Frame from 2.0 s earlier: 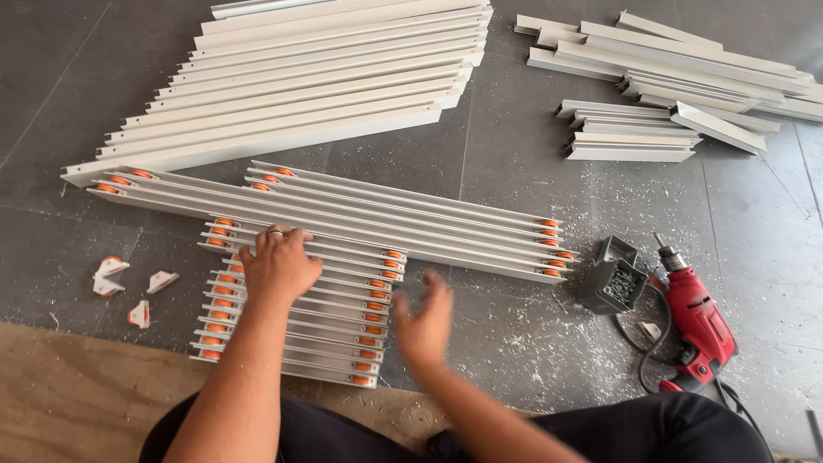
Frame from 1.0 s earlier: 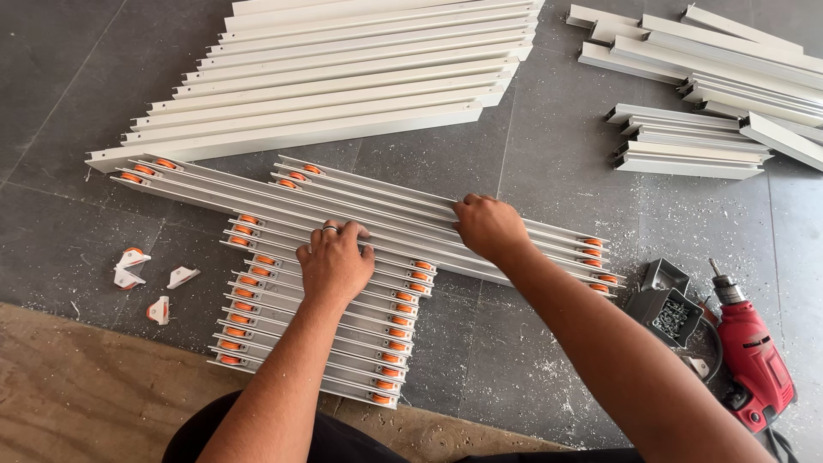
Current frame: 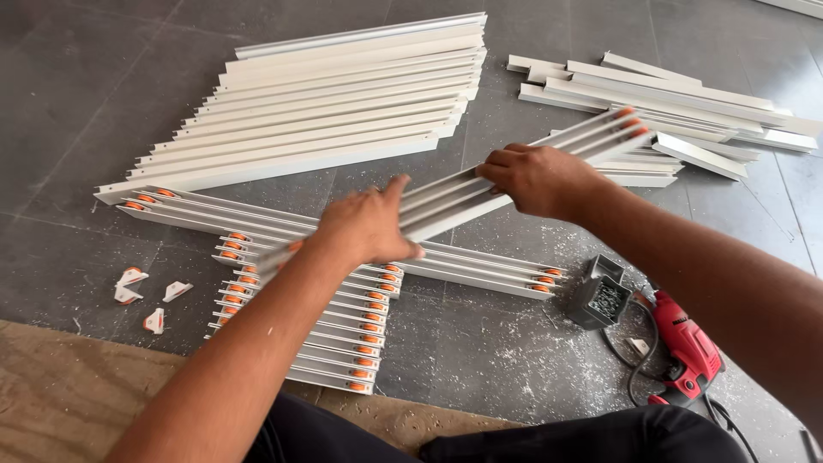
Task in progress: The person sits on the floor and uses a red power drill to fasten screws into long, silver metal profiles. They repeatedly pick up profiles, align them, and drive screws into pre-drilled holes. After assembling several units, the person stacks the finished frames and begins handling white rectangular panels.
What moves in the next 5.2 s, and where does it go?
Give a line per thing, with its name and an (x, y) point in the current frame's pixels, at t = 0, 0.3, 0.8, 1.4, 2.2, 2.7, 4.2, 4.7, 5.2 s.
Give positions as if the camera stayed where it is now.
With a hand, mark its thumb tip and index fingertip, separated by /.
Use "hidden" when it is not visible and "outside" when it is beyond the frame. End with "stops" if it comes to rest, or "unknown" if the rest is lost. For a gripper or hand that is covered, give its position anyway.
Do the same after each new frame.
bundle of three medium-length silver profiles with orange rollers: (450, 199) (459, 228) (398, 218) (351, 311) (605, 360) (500, 340) (334, 320) stops
bunch of short silver profiles with orange rollers: (328, 315) (328, 315) (328, 315) (328, 315) (328, 315) (289, 306) hidden hidden hidden
left hand: (412, 256)/(395, 178) (443, 275)/(425, 222) (429, 247)/(388, 232) (424, 302)/(376, 331) (537, 347)/(534, 338) (449, 330)/(443, 339) (483, 368)/(484, 313) (510, 349)/(499, 322) (552, 318)/(549, 296)
right hand: (495, 180)/(478, 169) (500, 192)/(485, 181) (406, 382)/(463, 298) (525, 370)/(501, 314) (771, 415)/(738, 363) (663, 397)/(628, 345) (569, 329)/(575, 308) (634, 298)/(638, 284) (606, 290)/(601, 287)

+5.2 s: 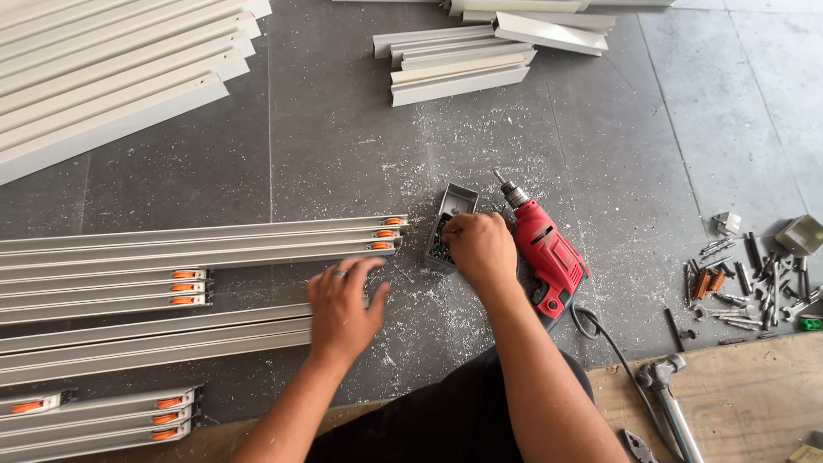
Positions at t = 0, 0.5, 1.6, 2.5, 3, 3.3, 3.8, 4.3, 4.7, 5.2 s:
bundle of three medium-length silver profiles with orange rollers: (148, 342) (148, 342) (148, 342) (148, 342) (148, 342) (148, 342) (148, 342) (192, 330) (184, 333) (184, 335)
red corded power drill: (548, 251) (548, 251) (541, 241) (584, 213) (435, 357) (463, 363) (514, 295) (395, 319) (373, 323) (380, 322)
left hand: (386, 286)/(378, 262) (469, 235)/(466, 220) (489, 166)/(488, 171) (551, 80)/(555, 81) (332, 112)/(328, 90) (270, 192)/(285, 158) (350, 334)/(344, 280) (355, 343)/(353, 307) (357, 343)/(357, 312) (359, 347)/(362, 320)
right hand: (449, 235)/(446, 233) (467, 226)/(463, 211) (575, 234)/(598, 259) (639, 198)/(611, 206) outside/(449, 314) (513, 419)/(472, 318) (579, 338)/(537, 258) (412, 362)/(392, 284) (393, 362)/(377, 287) (401, 362)/(383, 288)

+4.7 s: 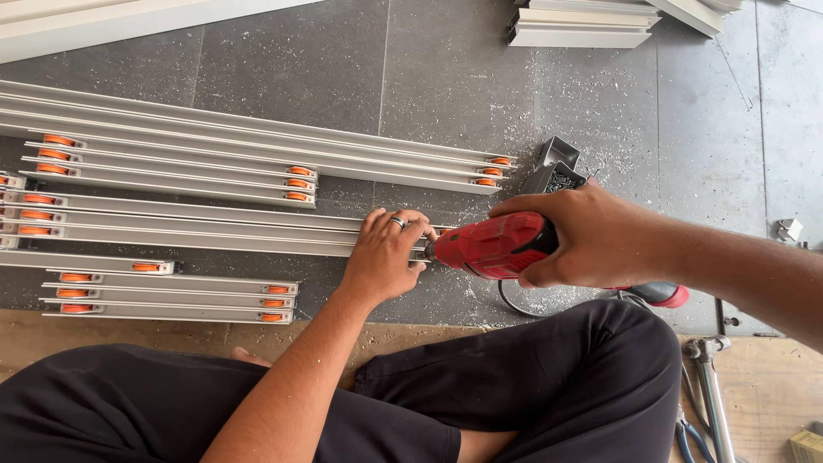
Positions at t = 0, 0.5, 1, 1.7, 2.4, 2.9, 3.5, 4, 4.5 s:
bundle of three medium-length silver profiles with orange rollers: (231, 229) (237, 232) (247, 233) (248, 234) (241, 235) (239, 230) stops
red corded power drill: (499, 246) (507, 245) (520, 246) (514, 247) (477, 255) (474, 263) (651, 252) (660, 230) (646, 232)
left hand: (422, 267)/(429, 237) (423, 271)/(431, 246) (424, 271)/(432, 247) (424, 270)/(431, 246) (435, 268)/(437, 245) (435, 266)/(437, 242) (453, 255)/(446, 216) (539, 202)/(542, 186) (540, 157)/(534, 157)
right hand: (519, 285)/(493, 212) (528, 286)/(500, 214) (540, 288)/(513, 218) (537, 288)/(509, 218) (514, 292)/(478, 242) (523, 300)/(471, 251) (684, 273)/(657, 227) (703, 252)/(654, 217) (691, 251)/(640, 231)

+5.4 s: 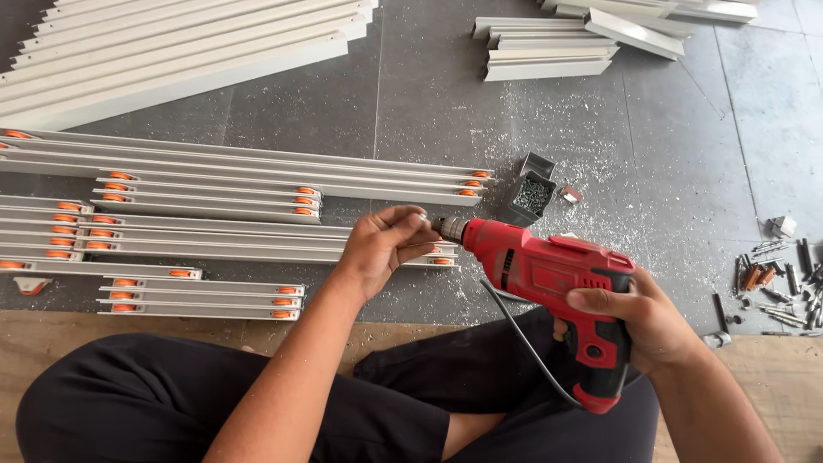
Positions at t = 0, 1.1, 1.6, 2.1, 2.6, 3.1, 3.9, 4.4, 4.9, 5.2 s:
red corded power drill: (547, 273) (551, 269) (522, 233) (477, 227) (472, 226) (473, 225) (463, 228) (461, 235) (448, 237) (560, 223)
left hand: (416, 220)/(424, 218) (418, 232)/(425, 231) (415, 261)/(432, 248) (415, 264)/(429, 251) (417, 265)/(431, 247) (415, 268)/(435, 248) (413, 268)/(434, 249) (413, 268)/(433, 234) (414, 263)/(432, 234) (419, 266)/(432, 238)
right hand: (575, 301)/(558, 262) (574, 303)/(559, 249) (526, 264)/(510, 209) (482, 253)/(478, 208) (480, 255)/(475, 213) (487, 253)/(480, 210) (485, 256)/(476, 220) (487, 263)/(470, 218) (477, 259)/(455, 229) (560, 244)/(552, 216)

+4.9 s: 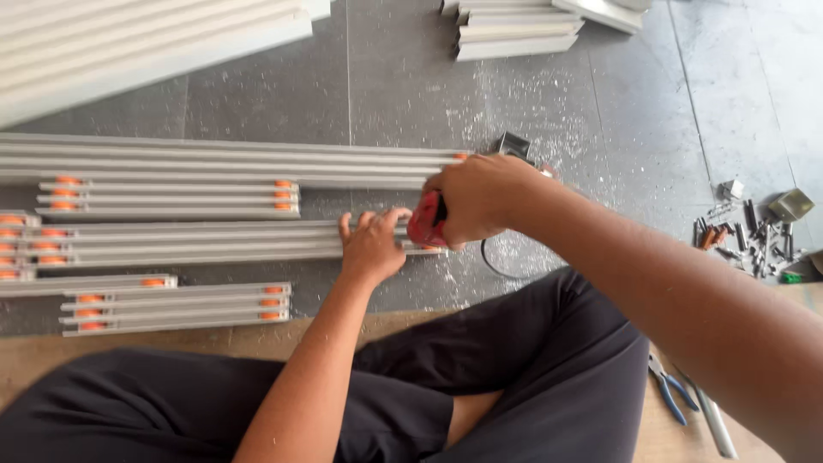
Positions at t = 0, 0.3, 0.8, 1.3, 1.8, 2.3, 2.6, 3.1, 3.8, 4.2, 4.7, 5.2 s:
red corded power drill: (431, 219) (540, 197) (572, 207) (586, 190) (587, 193) (536, 230) (499, 236) (493, 228) (490, 198) (468, 196) (460, 194) (447, 201)
left hand: (393, 247)/(409, 216) (398, 249)/(409, 220) (403, 243)/(409, 217) (500, 190)/(501, 178) (513, 161)/(501, 162) (394, 160)/(401, 169) (361, 170)/(379, 179) (360, 188)/(370, 194) (406, 250)/(412, 224) stops
right hand: (462, 239)/(436, 210) (542, 219)/(531, 190) (608, 218)/(574, 205) (618, 202)/(582, 185) (619, 205)/(585, 187) (568, 244)/(534, 226) (528, 256)/(502, 231) (518, 253)/(503, 207) (497, 225)/(482, 178) (480, 225)/(468, 181) (478, 223)/(463, 177) (474, 228)/(455, 193)

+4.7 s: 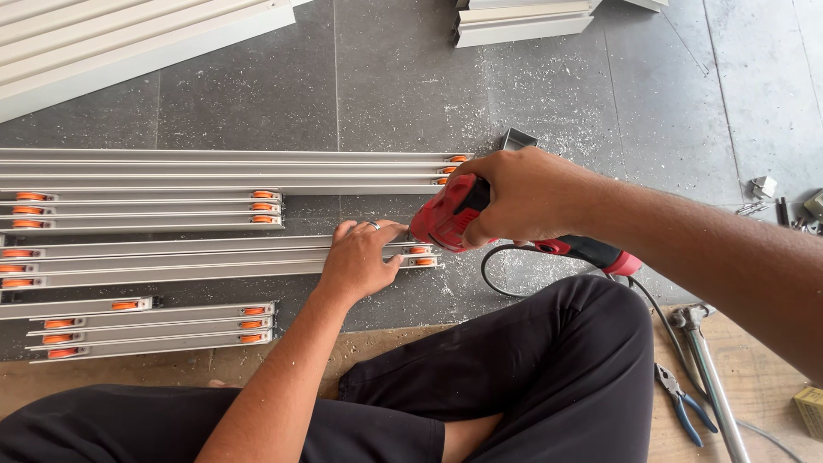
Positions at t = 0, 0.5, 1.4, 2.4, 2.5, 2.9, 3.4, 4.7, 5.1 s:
bundle of three long silver profiles with orange rollers: (206, 171) (206, 171) (206, 171) (206, 171) (206, 171) (206, 171) (197, 155) (250, 76) (262, 25)
red corded power drill: (453, 213) (436, 222) (415, 238) (619, 220) (630, 207) (628, 192) (589, 206) (596, 203) (596, 203)
left hand: (399, 260)/(403, 231) (399, 258)/(404, 228) (401, 253)/(403, 225) (401, 254)/(401, 230) (400, 259)/(397, 238) (348, 211)/(338, 165) (285, 182)/(295, 152) (259, 71)/outside (307, 61)/(230, 40)
right hand: (471, 248)/(456, 192) (466, 254)/(447, 210) (466, 254)/(430, 217) (634, 222)/(607, 193) (655, 221)/(619, 201) (640, 197)/(611, 185) (608, 215)/(592, 211) (381, 201)/(403, 165) (322, 223)/(365, 174)

